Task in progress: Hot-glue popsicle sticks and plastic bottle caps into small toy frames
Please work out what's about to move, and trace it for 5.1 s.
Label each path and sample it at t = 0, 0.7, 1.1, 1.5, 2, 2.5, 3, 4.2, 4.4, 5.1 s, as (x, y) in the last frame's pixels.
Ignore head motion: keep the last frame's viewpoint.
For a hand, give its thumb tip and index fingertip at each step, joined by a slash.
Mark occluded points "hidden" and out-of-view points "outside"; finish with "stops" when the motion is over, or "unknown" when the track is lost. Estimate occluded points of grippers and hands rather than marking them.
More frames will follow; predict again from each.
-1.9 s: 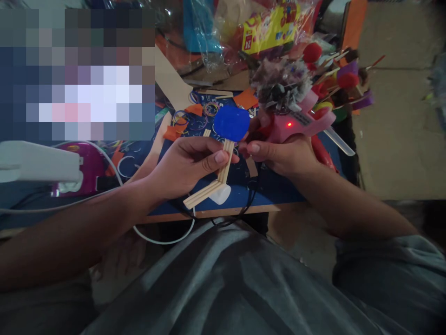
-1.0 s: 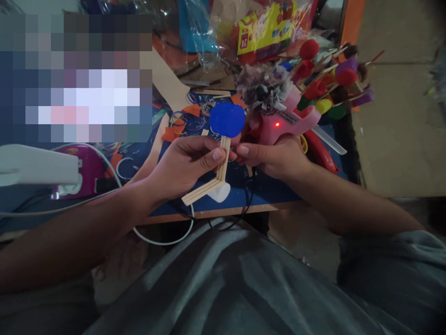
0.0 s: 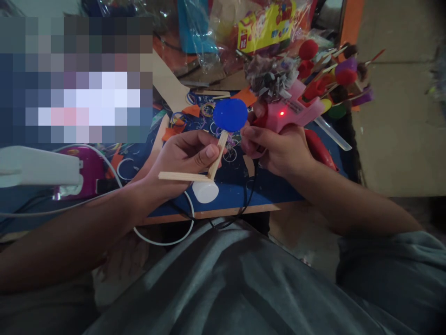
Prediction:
popsicle stick frame with blue and white caps: (218, 155) (211, 156) (209, 155) (214, 157) (219, 160) (221, 161) (215, 154) (220, 149) (224, 155) (229, 177)
pink hot glue gun: (289, 112) (319, 89) (310, 93) (296, 111) (307, 106) (331, 88) (340, 92) (296, 108) (278, 121) (283, 122)
left hand: (228, 148)/(213, 157) (210, 144)/(211, 159) (205, 141)/(208, 160) (218, 145)/(212, 162) (232, 153)/(214, 163) (240, 151)/(215, 158) (236, 143)/(211, 152) (233, 140)/(215, 143) (242, 149)/(221, 151) (256, 185)/(223, 174)
right hand: (233, 128)/(257, 120) (267, 88)/(290, 91) (270, 80)/(281, 97) (242, 127)/(261, 123) (248, 120)/(266, 114) (267, 94)/(303, 88) (277, 117)/(302, 104) (244, 128)/(264, 118) (229, 141)/(244, 135) (243, 154)/(253, 135)

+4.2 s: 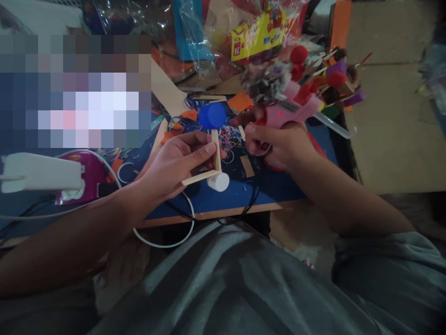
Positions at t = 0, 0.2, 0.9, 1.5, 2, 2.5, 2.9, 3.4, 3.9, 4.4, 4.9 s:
popsicle stick frame with blue and white caps: (216, 152) (220, 156) (225, 177) (215, 178) (216, 174) (222, 136) (215, 113) (216, 171) (201, 171) (207, 179) (207, 180)
pink hot glue gun: (286, 111) (271, 123) (275, 125) (275, 122) (267, 130) (286, 105) (293, 99) (288, 102) (286, 107) stops
left hand: (228, 142)/(212, 145) (236, 151)/(217, 153) (250, 185)/(220, 175) (233, 171)/(212, 163) (230, 158)/(211, 160) (203, 126)/(205, 130) (208, 113)/(190, 118) (204, 171)/(196, 167) (190, 181)/(182, 166) (195, 187)/(194, 176) (187, 182)/(189, 166)
right hand: (238, 131)/(258, 121) (224, 144)/(240, 138) (237, 156)/(248, 137) (246, 140)/(247, 134) (229, 179)/(237, 144) (236, 131)/(247, 114) (265, 91)/(258, 101) (261, 95)/(259, 102) (268, 93)/(256, 109) (258, 100)/(254, 109) (258, 101)/(256, 109)

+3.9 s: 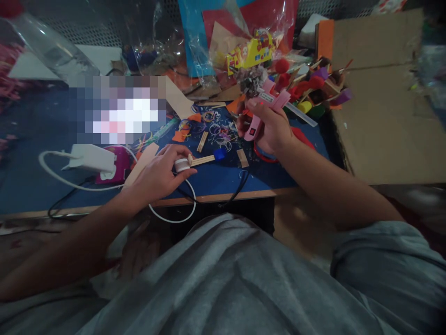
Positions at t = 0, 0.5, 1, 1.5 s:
left hand: (194, 169)/(188, 158) (198, 175)/(198, 167) (189, 166)/(193, 157) (161, 133)/(164, 118)
right hand: (245, 94)/(244, 108) (240, 100)/(243, 109) (239, 100)/(244, 108) (242, 112)/(246, 108)

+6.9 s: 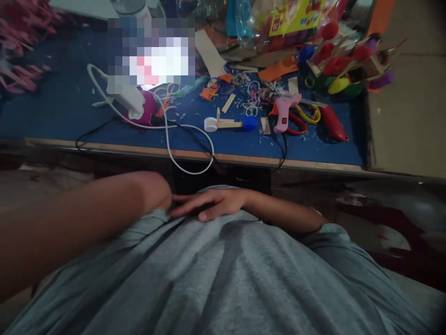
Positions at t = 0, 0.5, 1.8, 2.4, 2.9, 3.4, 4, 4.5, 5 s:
short flat popsicle stick piece: (229, 102) (229, 102) (229, 102) (229, 102) (229, 102) (229, 102) (226, 102) (229, 106) (232, 83)
right hand: (194, 234)/(169, 225) (299, 142)/(288, 141) (279, 129)/(278, 123) (278, 128)/(279, 123) (275, 127)/(274, 121) (249, 102)/(251, 95) (250, 51)/(263, 54) (267, 44)/(271, 38) unknown

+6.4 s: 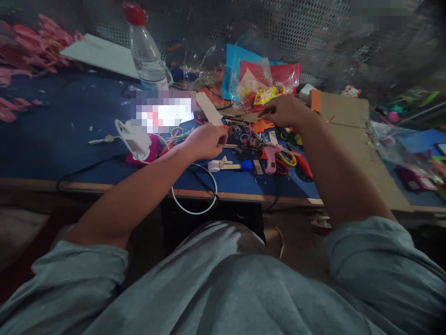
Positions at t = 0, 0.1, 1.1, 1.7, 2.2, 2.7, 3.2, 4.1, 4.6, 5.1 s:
popsicle stick frame with blue and white caps: (230, 166) (230, 166) (230, 166) (231, 167) (231, 166) (230, 165) (228, 160) (234, 158) (233, 160) (237, 158)
thin wooden stick: hidden hidden hidden hidden hidden hidden hidden (247, 125) (239, 150) (242, 140)
left hand: (216, 147)/(221, 146) (216, 147)/(222, 146) (220, 168)/(232, 165) (221, 165)/(233, 164) (225, 169)/(233, 165) (224, 168)/(228, 163) (231, 164)/(234, 155) (240, 164)/(236, 155) stops
right hand: (261, 117)/(258, 118) (251, 120)/(248, 120) (242, 120)/(241, 121) (239, 124)/(240, 123) unknown

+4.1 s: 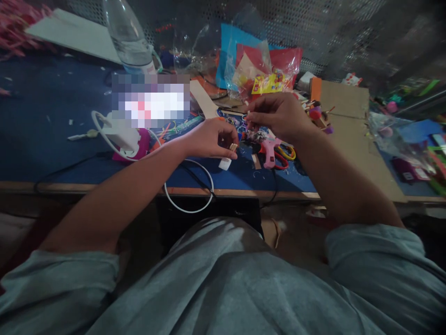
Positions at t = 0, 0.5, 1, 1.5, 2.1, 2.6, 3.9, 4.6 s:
thin wooden stick: (245, 117) (235, 145) (240, 134) (253, 116) (245, 143) (241, 145) (246, 147) (246, 153)
left hand: (237, 159)/(232, 150) (240, 159)/(227, 150) (238, 160)/(230, 150) (235, 156)/(231, 151) (237, 157)/(234, 150) (241, 154)/(240, 147) (242, 150)/(239, 147) (250, 154)/(236, 149)
right hand: (241, 119)/(246, 114) (232, 149)/(235, 144) (236, 138)/(237, 134) (239, 128)/(241, 121) (245, 149)/(250, 145) (240, 150)/(248, 147) (244, 149)/(241, 147) (240, 156)/(246, 158)

